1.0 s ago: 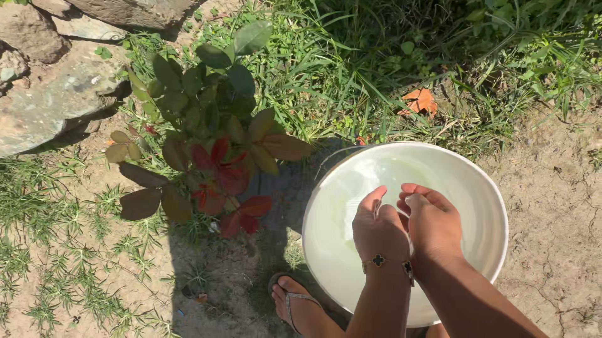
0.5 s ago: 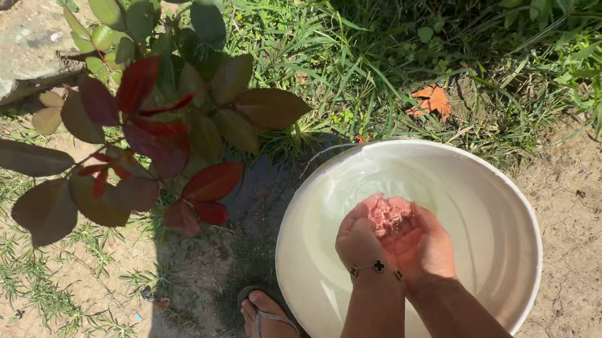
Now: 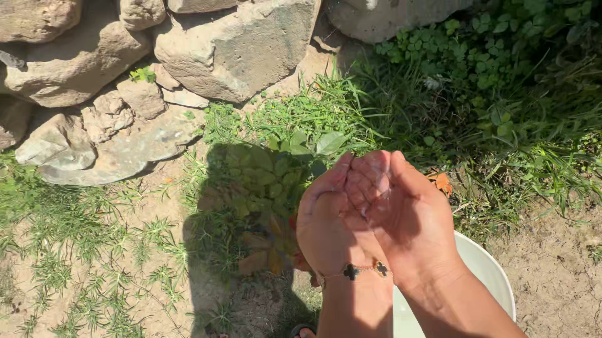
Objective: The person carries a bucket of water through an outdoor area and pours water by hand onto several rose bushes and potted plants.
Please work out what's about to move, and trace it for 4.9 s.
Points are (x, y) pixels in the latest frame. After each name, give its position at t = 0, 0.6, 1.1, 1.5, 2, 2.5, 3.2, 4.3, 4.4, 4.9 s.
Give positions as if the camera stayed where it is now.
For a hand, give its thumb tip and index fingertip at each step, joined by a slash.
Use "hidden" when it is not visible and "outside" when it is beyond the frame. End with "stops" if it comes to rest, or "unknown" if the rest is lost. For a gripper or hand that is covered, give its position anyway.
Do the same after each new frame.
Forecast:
white plastic bucket: (461, 291) (461, 291) (461, 291) (461, 291) (461, 291) (350, 300) hidden outside outside outside
left hand: (344, 196)/(343, 166) (286, 211)/(279, 188) (358, 322)/(353, 305) (392, 332)/(378, 318) (410, 324)/(406, 308) (331, 327)/(318, 325) outside outside outside outside
right hand: (399, 159)/(377, 167) (351, 170)/(334, 174) (398, 314)/(401, 286) outside (457, 334)/(451, 332) outside/(368, 324) outside outside outside outside

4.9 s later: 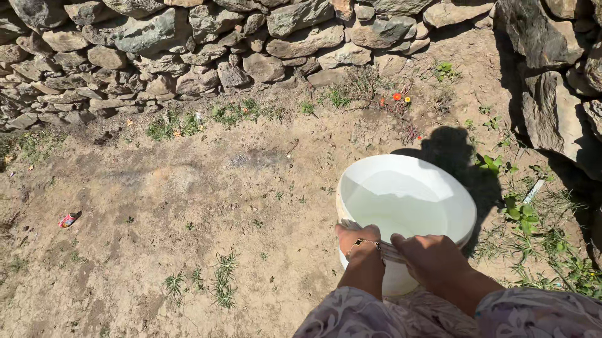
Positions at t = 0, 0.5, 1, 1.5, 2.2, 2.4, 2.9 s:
white plastic bucket: (404, 216) (393, 153) (361, 119) (352, 107) (357, 116) (357, 121) (354, 124)
left hand: (371, 229)/(348, 227) (365, 174)/(347, 175) (343, 137)/(328, 136) (333, 123)/(321, 124) (350, 119)/(338, 115) (347, 120)/(338, 115) (339, 121)/(331, 112)
right hand: (407, 260)/(391, 235) (396, 196)/(388, 181) (360, 165)/(360, 151) (348, 148)/(348, 138) (352, 139)/(355, 130) (347, 140)/(352, 131) (342, 127)/(344, 131)

